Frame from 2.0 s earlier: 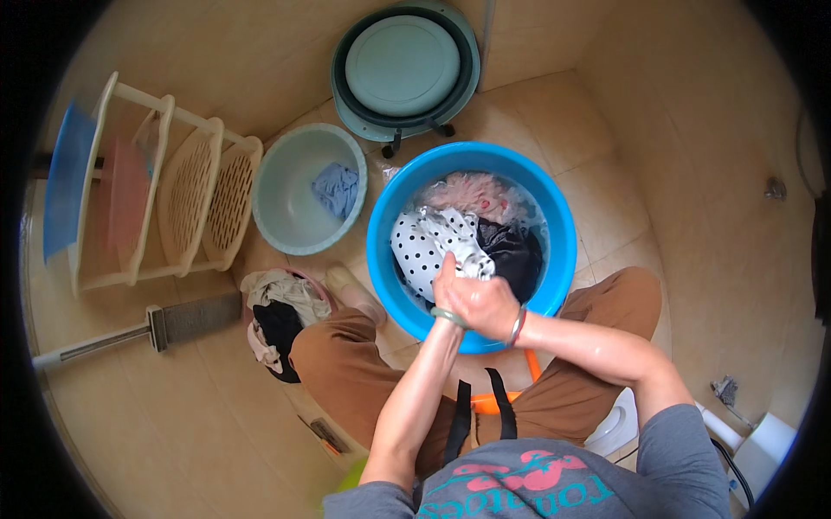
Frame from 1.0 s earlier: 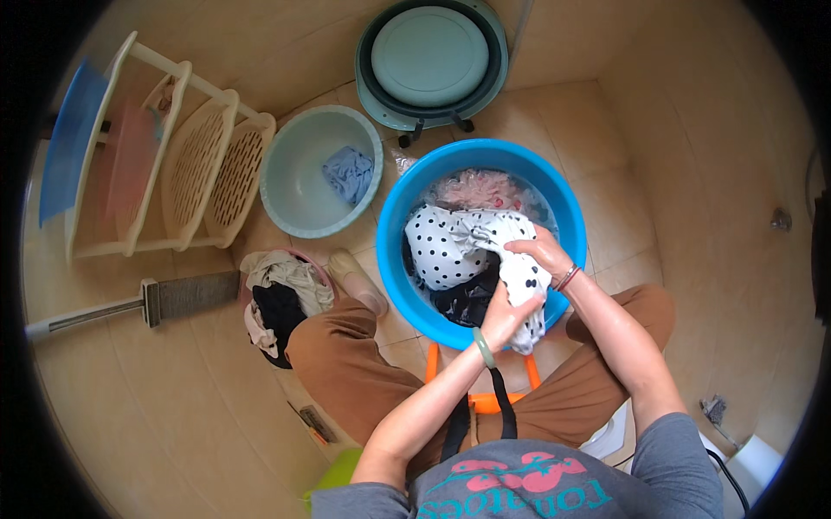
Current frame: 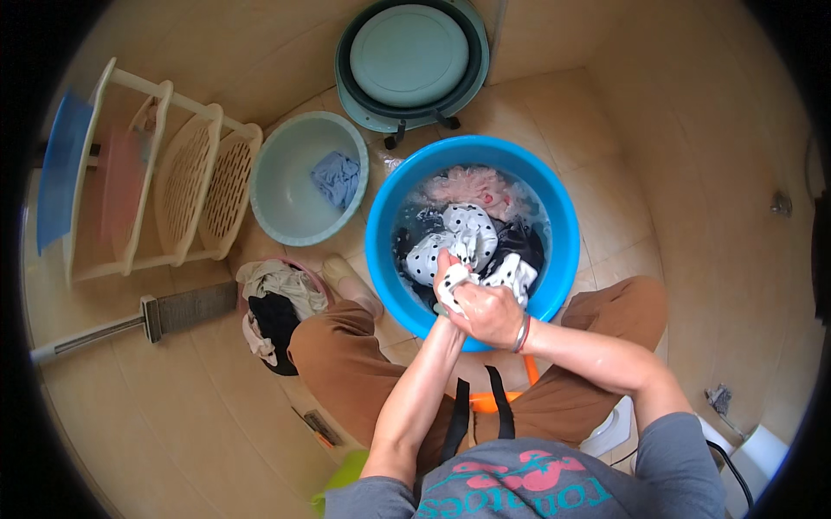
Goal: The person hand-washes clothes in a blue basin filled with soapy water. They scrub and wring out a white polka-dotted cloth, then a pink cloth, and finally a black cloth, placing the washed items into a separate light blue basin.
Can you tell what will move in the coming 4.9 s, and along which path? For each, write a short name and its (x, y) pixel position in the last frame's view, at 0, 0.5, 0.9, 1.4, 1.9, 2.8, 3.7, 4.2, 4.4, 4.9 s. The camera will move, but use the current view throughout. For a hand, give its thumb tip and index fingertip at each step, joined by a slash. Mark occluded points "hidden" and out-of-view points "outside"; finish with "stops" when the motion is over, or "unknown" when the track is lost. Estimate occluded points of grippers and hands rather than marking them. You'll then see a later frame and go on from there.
white polka-dotted cloth: (464, 249) (474, 253) (477, 259) (471, 257) (475, 251) (487, 255) (469, 257) (483, 275) (498, 264) (477, 273)
left hand: (443, 255)/(459, 264) (532, 273)/(527, 297) (545, 316)/(528, 322) (466, 232)/(482, 234) (457, 241)/(477, 244) (440, 238)/(447, 233) (427, 227)/(434, 210) (460, 237)/(475, 233) (448, 255)/(458, 243) (450, 242)/(459, 256)
right hand: (457, 296)/(462, 288) (505, 227)/(482, 236) (498, 253)/(498, 230) (459, 322)/(451, 289) (467, 279)/(475, 282) (510, 240)/(488, 222) (481, 262)/(472, 240) (473, 242)/(476, 242) (453, 278)/(458, 274) (467, 268)/(476, 269)

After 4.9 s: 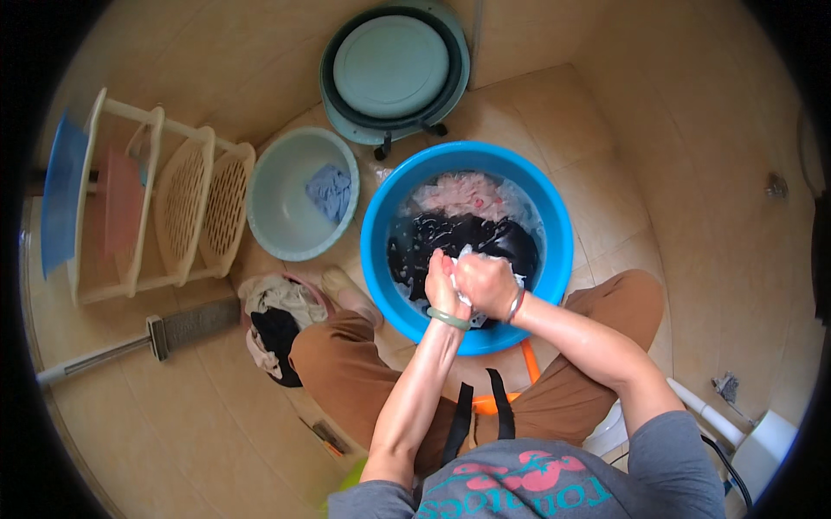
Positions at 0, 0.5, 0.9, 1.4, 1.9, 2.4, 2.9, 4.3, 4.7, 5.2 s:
white polka-dotted cloth: (467, 279) (461, 261) (478, 244) (472, 242) (480, 243) (439, 247) (476, 269) (469, 259) (488, 240) (473, 276)
left hand: (440, 250)/(450, 263) (406, 225)/(390, 205) (406, 223)/(392, 208) (373, 207)/(363, 218) (382, 222)/(382, 206) (391, 202)/(408, 179) (447, 203)/(464, 186) (439, 202)/(450, 224) (441, 221)/(448, 233) (429, 210)/(449, 219)
right hand: (457, 275)/(465, 275) (521, 241)/(513, 221) (539, 193)/(530, 191) (554, 197)/(542, 192) (547, 202)/(529, 196) (469, 286)/(468, 275) (467, 229)/(456, 209) (472, 220)/(471, 220) (530, 168)/(515, 180) (437, 223)/(445, 222)

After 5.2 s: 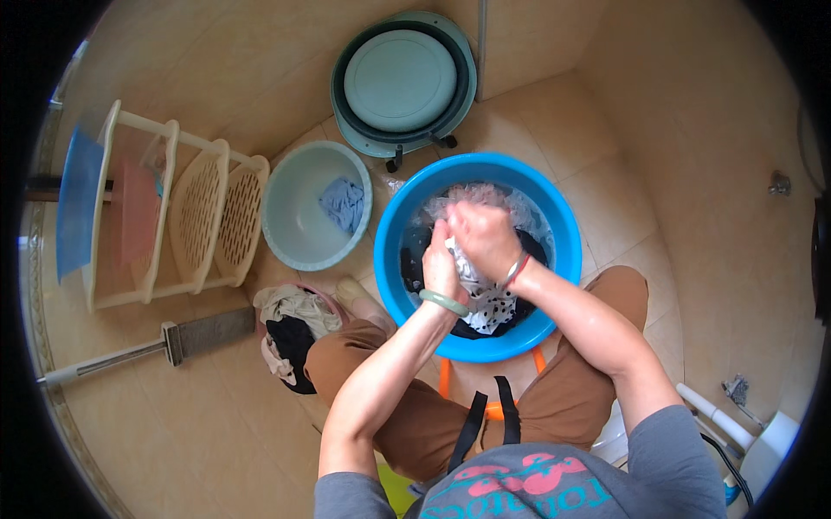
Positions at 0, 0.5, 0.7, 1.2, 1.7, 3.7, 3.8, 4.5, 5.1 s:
white polka-dotted cloth: (478, 285) (476, 296) (478, 304) (489, 260) (480, 258) (461, 259) (455, 263) (410, 243) (431, 267)
left hand: (434, 222)/(454, 231) (446, 224)/(461, 228) (443, 227)/(456, 238) (446, 237)/(444, 272) (436, 269)/(419, 269) (445, 240)/(461, 236) (444, 239)/(463, 233) (366, 282)/(390, 245) (429, 285)/(417, 259)
right hand: (441, 235)/(449, 234) (448, 235)/(454, 241) (447, 247)/(452, 245) (528, 184)/(518, 206) (523, 239)/(533, 237) (473, 278)/(480, 266) (464, 294)/(469, 285) (468, 297)/(462, 280) (444, 292)/(437, 259)

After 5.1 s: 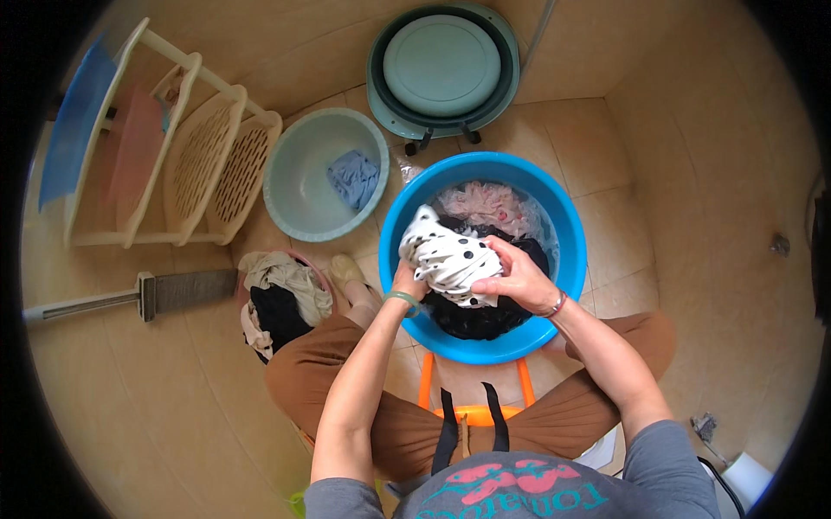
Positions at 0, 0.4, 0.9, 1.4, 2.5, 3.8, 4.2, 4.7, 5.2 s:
white polka-dotted cloth: (448, 258) (457, 242) (450, 249) (448, 232) (453, 229) (460, 241) (455, 241) (446, 247) (459, 234)
left hand: (435, 276)/(428, 247) (466, 286)/(462, 243) (446, 267)/(458, 240) (441, 236)/(456, 233) (445, 248)/(418, 231) (441, 234)/(468, 246) (447, 241)/(456, 242) (457, 249)/(451, 244) (462, 232)/(465, 224)
right hand: (472, 286)/(467, 251) (478, 270)/(472, 244) (469, 259)/(468, 249) (455, 254)/(456, 236) (487, 234)/(494, 225) (429, 302)/(436, 295) (469, 239)/(472, 242) (475, 260)/(477, 239) (446, 299)/(443, 290)

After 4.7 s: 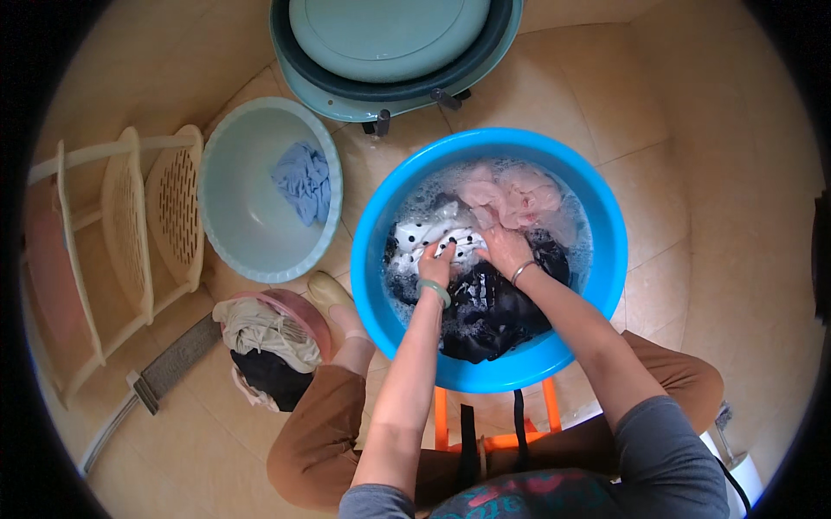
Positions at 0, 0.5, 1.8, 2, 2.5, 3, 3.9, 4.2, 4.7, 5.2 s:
white polka-dotted cloth: (439, 241) (451, 263) (462, 236) (453, 240) (466, 291) (463, 280) (441, 262) (455, 284) (461, 283) (460, 257)
left hand: (454, 244)/(445, 234) (456, 253)/(459, 231) (439, 251)/(413, 239) (432, 248)/(406, 238) (444, 265)/(454, 246) (435, 251)/(441, 253) (419, 238)/(421, 220) (435, 251)/(454, 239) (428, 256)/(444, 252) (441, 250)/(425, 232)
right hand: (478, 253)/(477, 224) (446, 366)/(440, 358) (478, 245)/(473, 233) (452, 282)/(442, 251) (421, 370)/(413, 341) (479, 247)/(483, 249) (441, 336)/(433, 322) (418, 355)/(412, 332) (461, 246)/(468, 249) (483, 245)/(472, 232)

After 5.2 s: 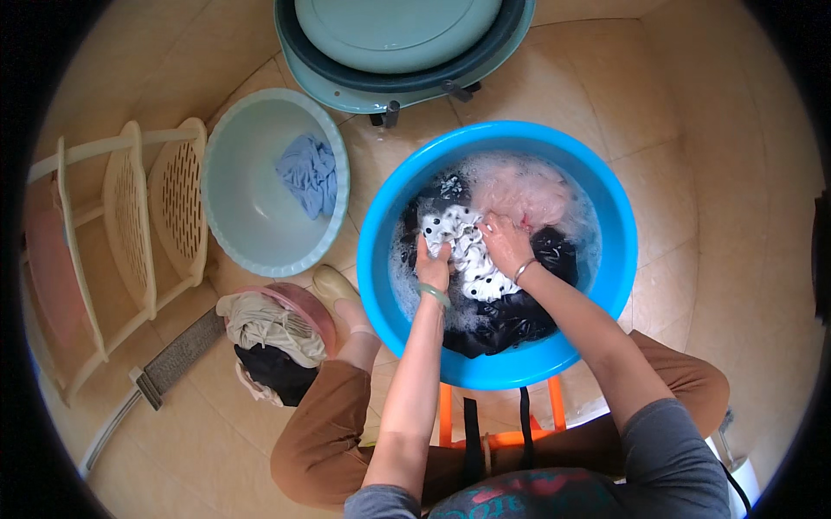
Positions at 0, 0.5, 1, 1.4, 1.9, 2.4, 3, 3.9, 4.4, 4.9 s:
white polka-dotted cloth: (467, 252) (470, 275) (476, 270) (467, 250) (464, 251) (473, 284) (459, 263) (464, 244) (479, 263) (498, 347)
left hand: (448, 244)/(432, 226) (442, 239)/(448, 218) (452, 258)/(460, 246) (439, 247)/(426, 240) (448, 231)/(446, 224) (448, 259)/(464, 245) (433, 243)/(441, 238) (450, 241)/(443, 220) (436, 282)/(485, 249) (467, 313)/(503, 291)
right hand: (491, 240)/(480, 227) (457, 353)/(451, 350) (436, 312)/(447, 311) (491, 215)/(501, 209) (474, 229)/(474, 219) (420, 367)/(411, 339) (474, 222)/(479, 227) (481, 229)/(470, 214) (492, 323)/(496, 297) (516, 423)/(509, 419)

